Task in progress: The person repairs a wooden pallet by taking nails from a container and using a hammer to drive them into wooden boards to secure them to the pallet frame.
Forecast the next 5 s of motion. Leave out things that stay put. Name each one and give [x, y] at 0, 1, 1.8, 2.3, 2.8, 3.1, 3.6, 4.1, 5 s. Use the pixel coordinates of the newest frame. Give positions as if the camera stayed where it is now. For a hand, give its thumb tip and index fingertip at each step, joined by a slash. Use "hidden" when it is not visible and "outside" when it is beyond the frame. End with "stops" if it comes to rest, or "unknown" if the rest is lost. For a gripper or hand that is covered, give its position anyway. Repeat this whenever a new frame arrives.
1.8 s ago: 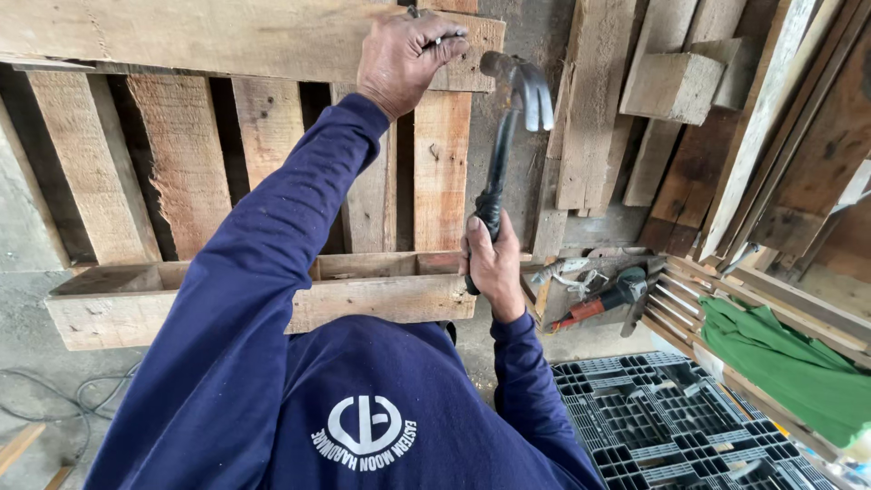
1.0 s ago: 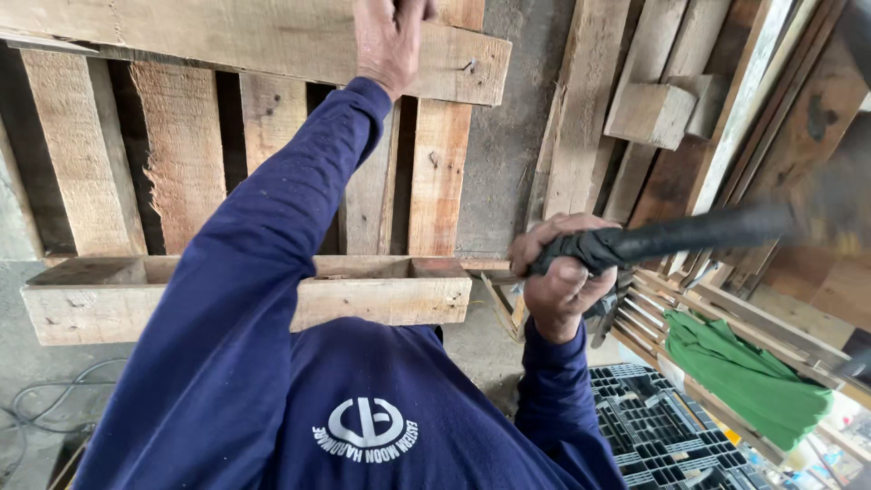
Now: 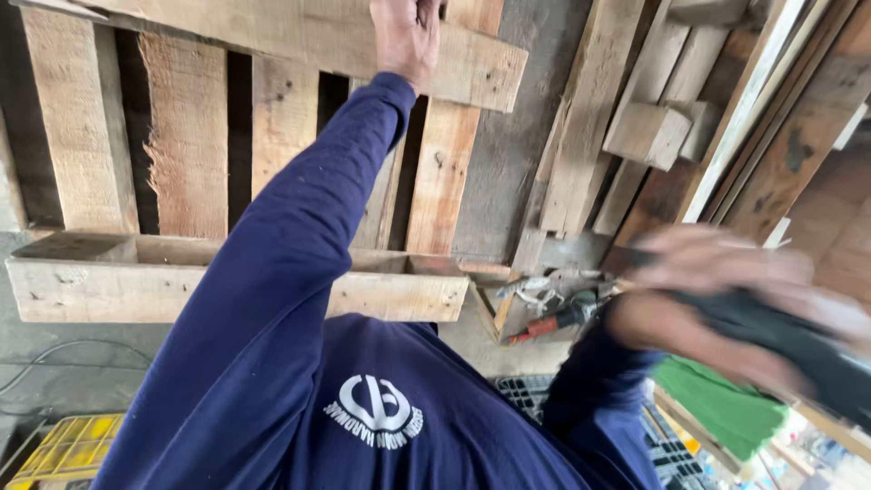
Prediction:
claw hammer: [796, 347] [198, 94] [101, 59] [73, 1] [130, 77] [91, 32] outside [212, 72] [111, 47]
right hand: [584, 234]/[571, 217] [211, 222]/[227, 201] [98, 166]/[136, 169] [50, 150]/[112, 153] [109, 177]/[143, 176] [69, 149]/[110, 147] outside [213, 121]/[164, 91] [123, 151]/[152, 169]

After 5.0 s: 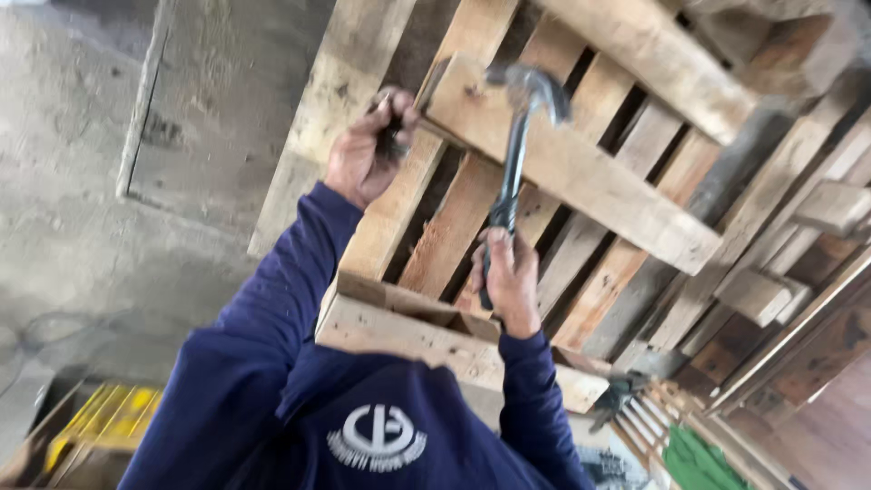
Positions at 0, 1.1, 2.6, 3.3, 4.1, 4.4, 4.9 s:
claw hammer: [514, 161] [496, 175] [545, 200] [707, 338] [503, 187] [616, 237] [645, 236]
handful of nails: [389, 133] [433, 134] hidden hidden hidden hidden [568, 158]
left hand: [382, 87]/[391, 84] [431, 86]/[443, 93] [418, 7]/[413, 23] unknown
right hand: [496, 233]/[486, 240] [469, 231]/[471, 229] [500, 258]/[494, 248] [666, 351]/[639, 295] [484, 249]/[477, 247] [566, 286]/[554, 275] [598, 294]/[586, 283]

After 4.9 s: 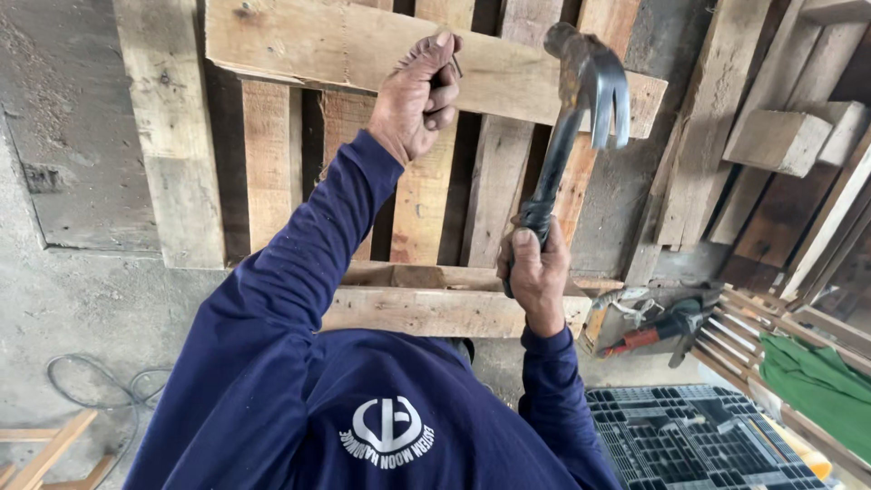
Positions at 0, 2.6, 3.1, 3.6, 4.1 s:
claw hammer: [561, 147] [525, 143] [527, 160] [527, 159] [543, 179]
handful of nails: [430, 84] hidden [427, 94] [413, 107] [428, 58]
right hand: [519, 229]/[515, 222] [515, 211]/[506, 211] [509, 227]/[501, 228] [513, 222]/[510, 221] [516, 246]/[509, 246]

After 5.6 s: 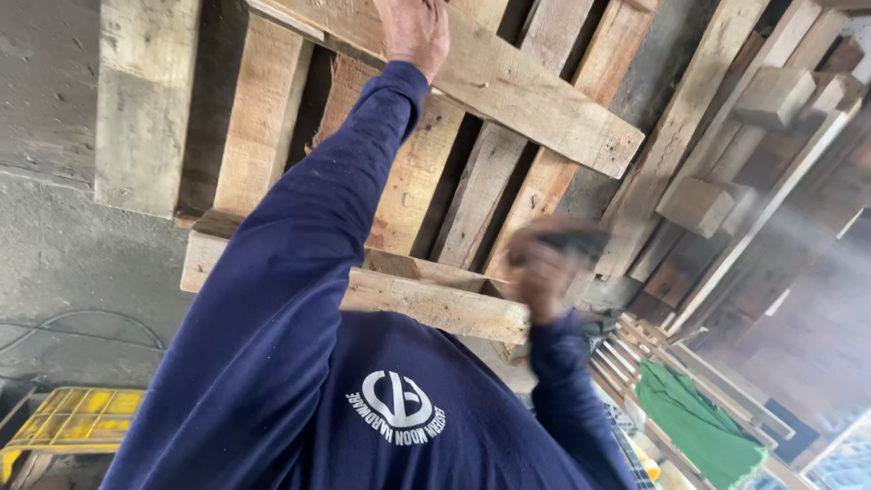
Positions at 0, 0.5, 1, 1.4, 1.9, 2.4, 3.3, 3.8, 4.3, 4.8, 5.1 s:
claw hammer: [572, 242] [569, 242] [539, 136] [476, 222] [539, 208] [511, 114] [462, 110] [519, 127] [398, 186] [585, 238] [579, 232]
wooden pallet: [435, 129] [435, 129] [435, 129] [435, 129] [435, 129] [420, 170] [388, 166] [396, 127] [305, 139] [304, 108] [348, 95]
wooden plank: hidden hidden hidden hidden hidden [596, 60] [440, 54] [441, 76] [470, 197] [497, 156] [512, 146]
left hand: outside outside/[417, 4] [417, 86]/[417, 80] [405, 148]/[404, 144] [409, 121]/[400, 116] [338, 340]/[353, 355] [266, 388]/[278, 393] [118, 295]/[130, 316] [150, 132]/[165, 145] [269, 86]/[257, 112] [307, 104]/[278, 142]
right hand: [531, 218]/[516, 214] [549, 232]/[529, 219] [517, 213]/[513, 218] [479, 286]/[484, 286] [526, 269]/[538, 252] [505, 181]/[533, 160] [465, 172]/[491, 152] [483, 172]/[505, 171] [358, 226]/[372, 218] [535, 270]/[562, 258] [548, 272]/[576, 260]

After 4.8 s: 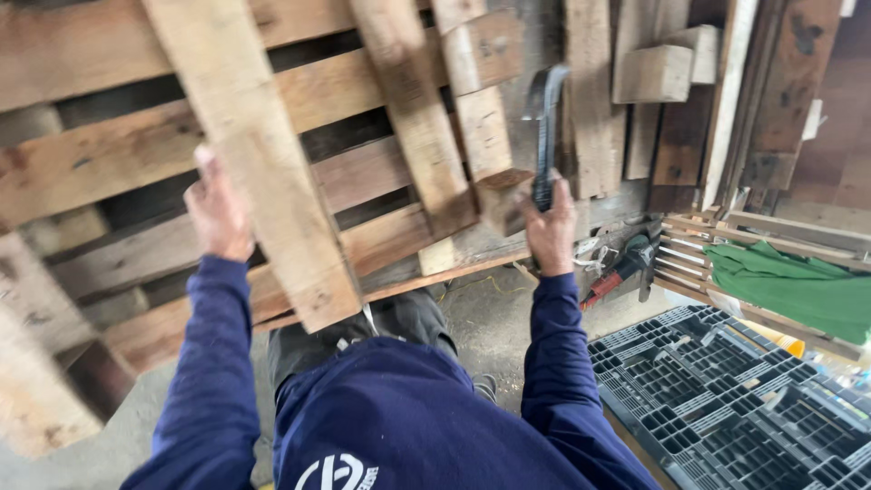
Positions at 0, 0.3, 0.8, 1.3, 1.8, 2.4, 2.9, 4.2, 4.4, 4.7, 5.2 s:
claw hammer: [544, 136] [543, 135] [591, 263] [483, 283] [499, 269] [569, 148] [550, 174] [485, 285] [474, 298] [515, 269] [494, 255]
wooden pallet: [252, 163] [277, 132] [328, 144] [336, 109] [347, 114] [362, 207] [337, 178] [300, 247] stops
wooden plank: [415, 109] [428, 91] [523, 153] [494, 166] [427, 160] [348, 213] [319, 246] [285, 229] [287, 211] [317, 205] [305, 240]
left hand: [208, 158]/[215, 185] [237, 155]/[235, 197] [381, 185]/[368, 204] [352, 77]/[281, 80] [324, 74]/[277, 67] [209, 332]/[220, 341] [184, 352]/[208, 340] [353, 229]/[314, 208] [350, 225]/[310, 196] [326, 243]/[277, 214] [355, 271]/[330, 213]
right hand: [514, 193]/[536, 168] [534, 190]/[556, 164] [562, 303]/[573, 293] [461, 330]/[476, 319] [470, 311]/[479, 301] [538, 160]/[557, 146] [522, 188]/[536, 164] [462, 316]/[473, 316] [452, 323]/[457, 323] [488, 286]/[487, 287] [476, 260]/[479, 262]

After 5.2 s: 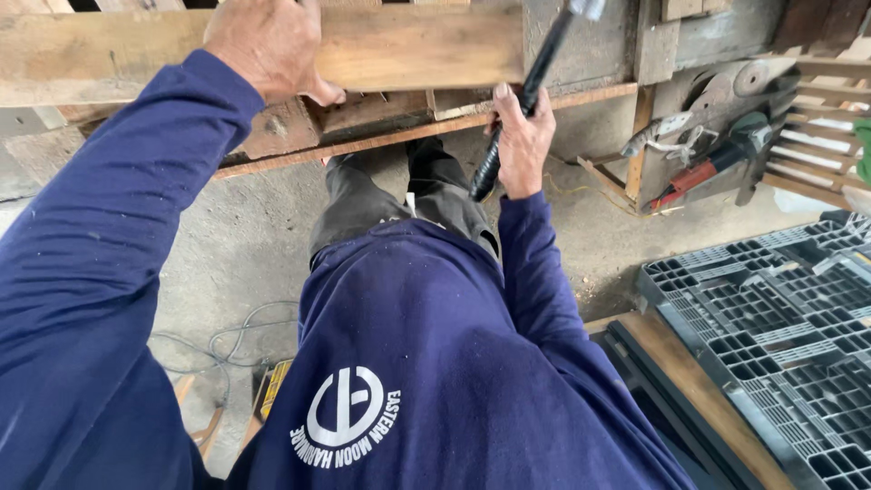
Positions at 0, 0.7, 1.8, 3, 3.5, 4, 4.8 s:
claw hammer: [533, 82] [542, 79] [548, 155] [538, 136] [541, 136] [542, 142] [532, 177]
wooden plank: [259, 54] [264, 90] [332, 51] [345, 62] [370, 53] stops
handful of nails: hidden hidden hidden hidden [487, 68] [487, 79] [532, 10]
left hand: [337, 106]/[287, 11] [357, 127]/[302, 42] [464, 95]/outside [513, 80]/outside [500, 35]/[527, 35] [522, 37]/[524, 63] [567, 59]/[569, 44]
right hand: [506, 89]/[512, 95] [518, 78]/[523, 83] [528, 188]/[517, 184] [508, 175]/[509, 186] [508, 169]/[503, 178] [506, 172]/[501, 177] [492, 206]/[488, 218]

